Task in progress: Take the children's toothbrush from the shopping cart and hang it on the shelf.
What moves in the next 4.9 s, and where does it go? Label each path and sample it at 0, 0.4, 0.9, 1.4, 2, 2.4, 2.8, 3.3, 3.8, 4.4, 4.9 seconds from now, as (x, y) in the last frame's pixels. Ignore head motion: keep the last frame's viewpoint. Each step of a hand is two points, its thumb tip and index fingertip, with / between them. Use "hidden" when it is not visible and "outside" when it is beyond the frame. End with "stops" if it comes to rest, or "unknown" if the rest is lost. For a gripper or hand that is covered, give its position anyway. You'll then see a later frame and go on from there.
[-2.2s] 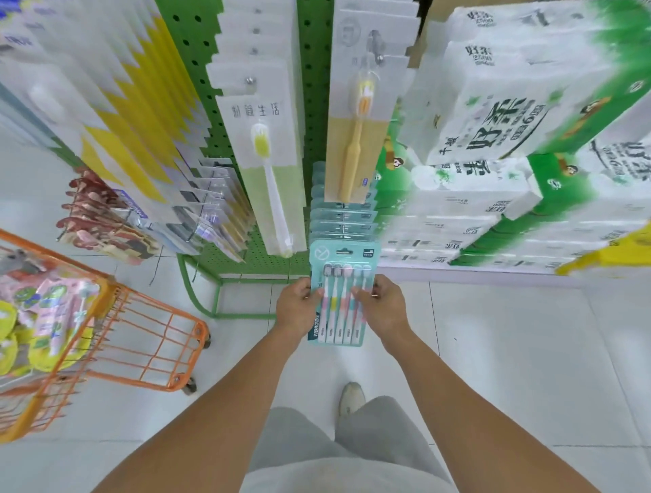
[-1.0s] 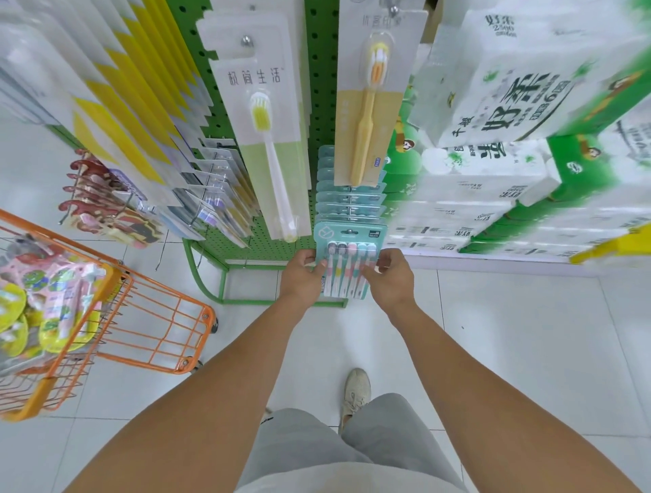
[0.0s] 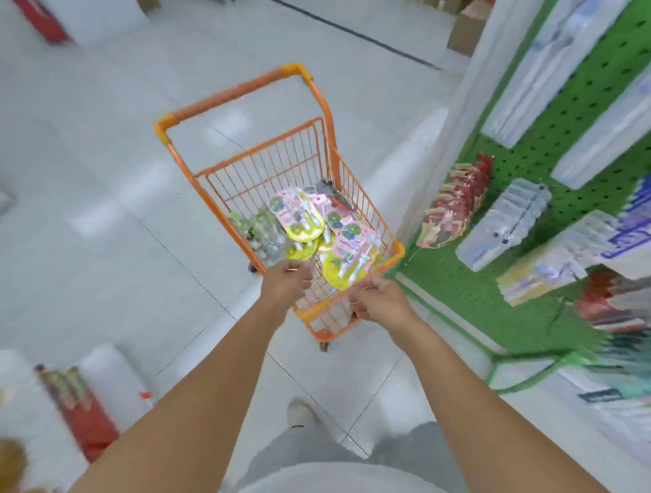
red Colgate toothbrush twin pack: (334, 197) (334, 197) (334, 197) (334, 197) (314, 190) (401, 217) (504, 319) (593, 373) (623, 358) (623, 342) (622, 318)
left hand: (310, 269)/(309, 271) (298, 255)/(295, 257) (310, 231)/(307, 234) (307, 210)/(301, 210) (313, 169)/(317, 190) (396, 220)/(404, 213) (510, 303)/(505, 298) (610, 351)/(619, 354) (633, 340)/(647, 338) (596, 340)/(591, 341) (580, 322)/(567, 324)
right hand: (352, 295)/(354, 292) (338, 251)/(358, 250) (343, 247)/(371, 253) (344, 217)/(361, 199) (338, 203)/(330, 180) (405, 215)/(420, 206) (523, 315)/(524, 306) (643, 384)/(641, 382) outside (618, 369)/(611, 376) (613, 338)/(599, 346)

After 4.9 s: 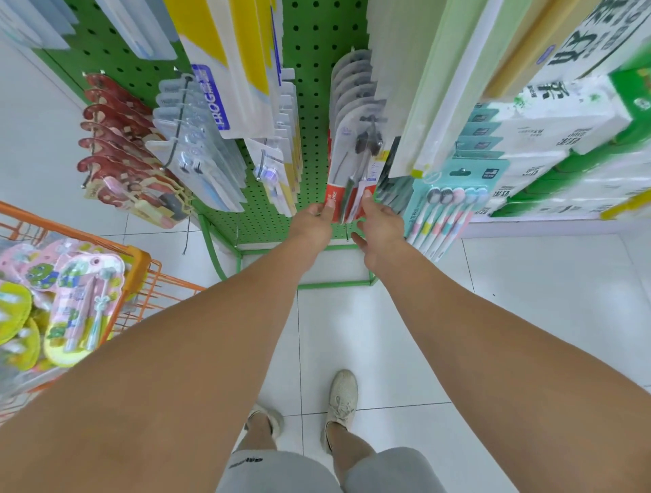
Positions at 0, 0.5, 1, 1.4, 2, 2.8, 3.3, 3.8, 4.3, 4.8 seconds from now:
pink frog children's toothbrush pack: (83, 307) (83, 307) (83, 307) (68, 301) outside outside (128, 320) (180, 298) (177, 285) (163, 291)
pink frog children's toothbrush pack: (44, 270) (44, 270) (44, 270) (44, 270) (76, 269) (14, 289) (191, 313) (222, 285) (215, 267) (204, 270)
left hand: (330, 198)/(331, 205) (127, 293)/(133, 293) outside outside outside outside (121, 333)/(124, 315) (175, 305)/(180, 302) (169, 291)/(174, 293) (154, 300)/(157, 301)
right hand: (361, 192)/(358, 208) (169, 271)/(170, 275) (8, 349)/(69, 311) (40, 311)/(103, 284) (67, 308)/(103, 266) outside/(27, 281) (190, 322)/(195, 314) (227, 287)/(230, 290) (218, 273)/(216, 270) (205, 274)/(201, 271)

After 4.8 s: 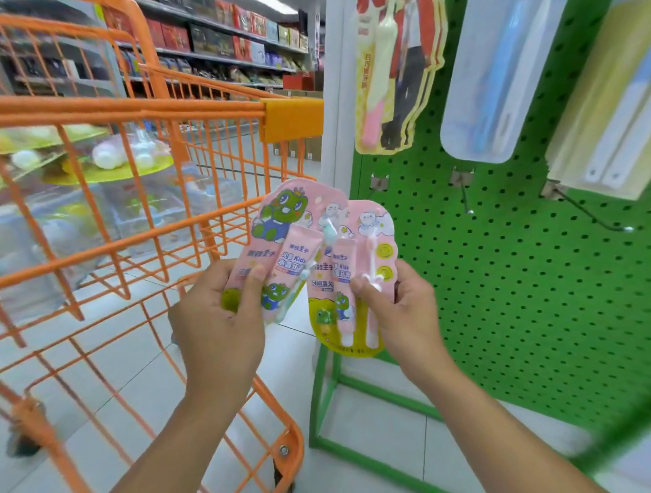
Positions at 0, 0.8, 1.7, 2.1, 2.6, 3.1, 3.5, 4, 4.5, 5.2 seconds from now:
pink frog children's toothbrush pack: (285, 251) (286, 259) (337, 284) (339, 284) (365, 236) (360, 217) stops
pink frog children's toothbrush pack: (354, 280) (362, 277) (375, 204) (366, 197) hidden hidden hidden hidden hidden hidden
pink frog children's toothbrush pack: (46, 137) (46, 137) (46, 137) (46, 137) (46, 137) (46, 137) (46, 137) (33, 130) (93, 133) outside
left hand: (257, 262)/(262, 265) (261, 267)/(269, 270) (306, 289)/(314, 284) (315, 282)/(323, 278) (294, 281)/(294, 270) (256, 304)/(260, 293) unknown
right hand: (357, 280)/(357, 267) (360, 283)/(366, 275) (389, 258)/(399, 259) (357, 287)/(350, 277) (372, 246)/(370, 250) (306, 241)/(308, 261) outside outside/(138, 127) (29, 59)/(101, 67) (54, 126)/(106, 155)

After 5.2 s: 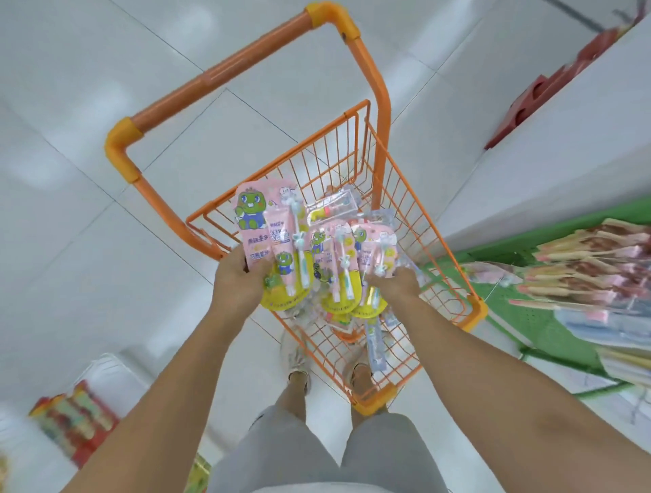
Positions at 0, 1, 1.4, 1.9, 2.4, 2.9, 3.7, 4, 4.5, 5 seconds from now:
pink frog children's toothbrush pack: (273, 244) (465, 383) (442, 346) (436, 333) (448, 335) (456, 335) (482, 286) (481, 280) stops
pink frog children's toothbrush pack: (375, 266) (530, 428) (473, 359) (466, 330) (485, 286) (493, 303) (493, 303) hidden hidden hidden
pink frog children's toothbrush pack: (337, 266) (337, 266) (337, 266) (337, 266) (337, 266) (337, 266) (337, 266) (337, 266) (337, 266) (355, 258)
left hand: (269, 253)/(273, 240) (470, 399)/(472, 386) (440, 357)/(442, 350) (428, 340)/(434, 339) (441, 341)/(442, 339) (443, 334)/(443, 332) (456, 315)/(447, 299) (477, 352)/(479, 350) (318, 305)/(315, 302) (318, 251)/(300, 235)
right hand: (365, 274)/(380, 280) (518, 448)/(525, 430) (463, 370)/(466, 359) (455, 342)/(461, 332) (481, 310)/(481, 311) (468, 349)/(469, 343) (486, 299)/(486, 301) (485, 342)/(483, 339) (367, 317)/(374, 304) (354, 270)/(357, 272)

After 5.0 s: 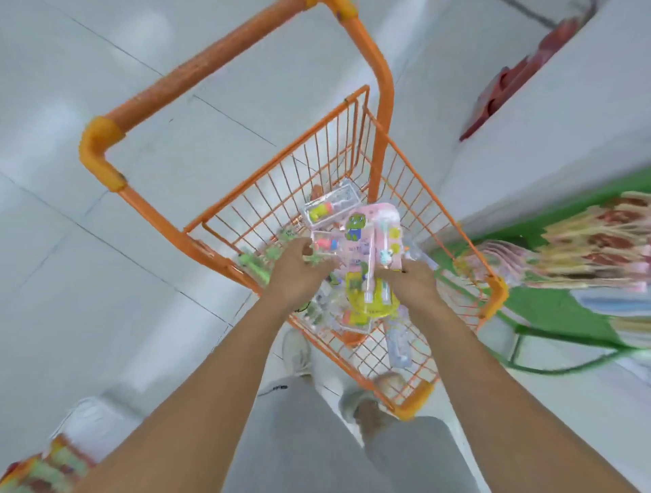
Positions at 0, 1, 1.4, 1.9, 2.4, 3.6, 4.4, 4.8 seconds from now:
pink frog children's toothbrush pack: (372, 259) (488, 337) (474, 314) (482, 276) (480, 271) stops
green toothbrush in clear box: hidden hidden hidden hidden (353, 299) (281, 270) (489, 350) outside
green toothbrush in clear box: hidden hidden hidden hidden hidden hidden (419, 317) (589, 422)
left hand: (339, 255)/(314, 240) (491, 343)/(486, 336) (473, 319)/(480, 308) (485, 309)/(477, 292) (437, 320)/(441, 318) (309, 274)/(291, 260) (468, 334)/(436, 312) (635, 471)/(604, 430)
right hand: (376, 272)/(378, 274) (491, 348)/(493, 339) (474, 320)/(474, 313) (487, 288)/(496, 288) (467, 339)/(470, 335) (340, 269)/(338, 281) (465, 398)/(496, 361) (621, 466)/(618, 434)

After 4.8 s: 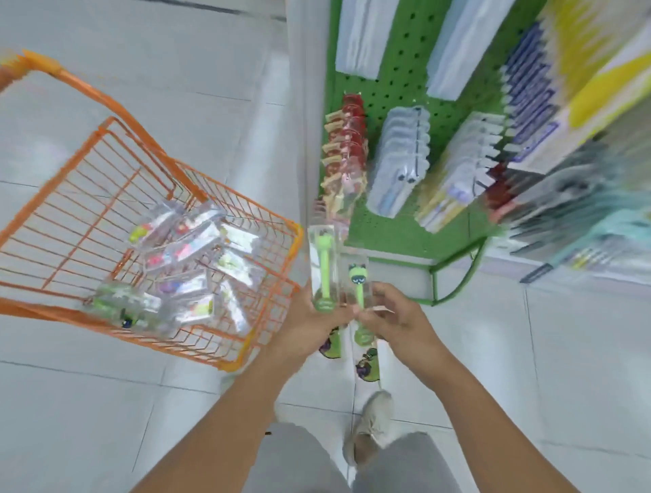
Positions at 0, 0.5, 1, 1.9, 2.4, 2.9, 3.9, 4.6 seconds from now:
green toothbrush in clear box: (362, 320) (410, 309) (372, 284) (371, 258) (375, 244) stops
green toothbrush in clear box: (325, 290) (371, 306) (348, 289) (353, 294) (358, 298) (367, 275) (369, 222) (369, 235)
left hand: (363, 310)/(346, 292) (378, 306)/(374, 295) (353, 281)/(352, 277) (358, 283)/(358, 286) (360, 290)/(362, 285) (370, 270)/(370, 261) (366, 226)/(366, 217) (346, 280)/(353, 277)
right hand: (361, 312)/(358, 290) (405, 311)/(403, 294) (369, 280)/(369, 269) (369, 256)/(368, 246) (377, 262)/(370, 266) (381, 248)/(379, 250) (369, 223)/(377, 210) (376, 276)/(374, 273)

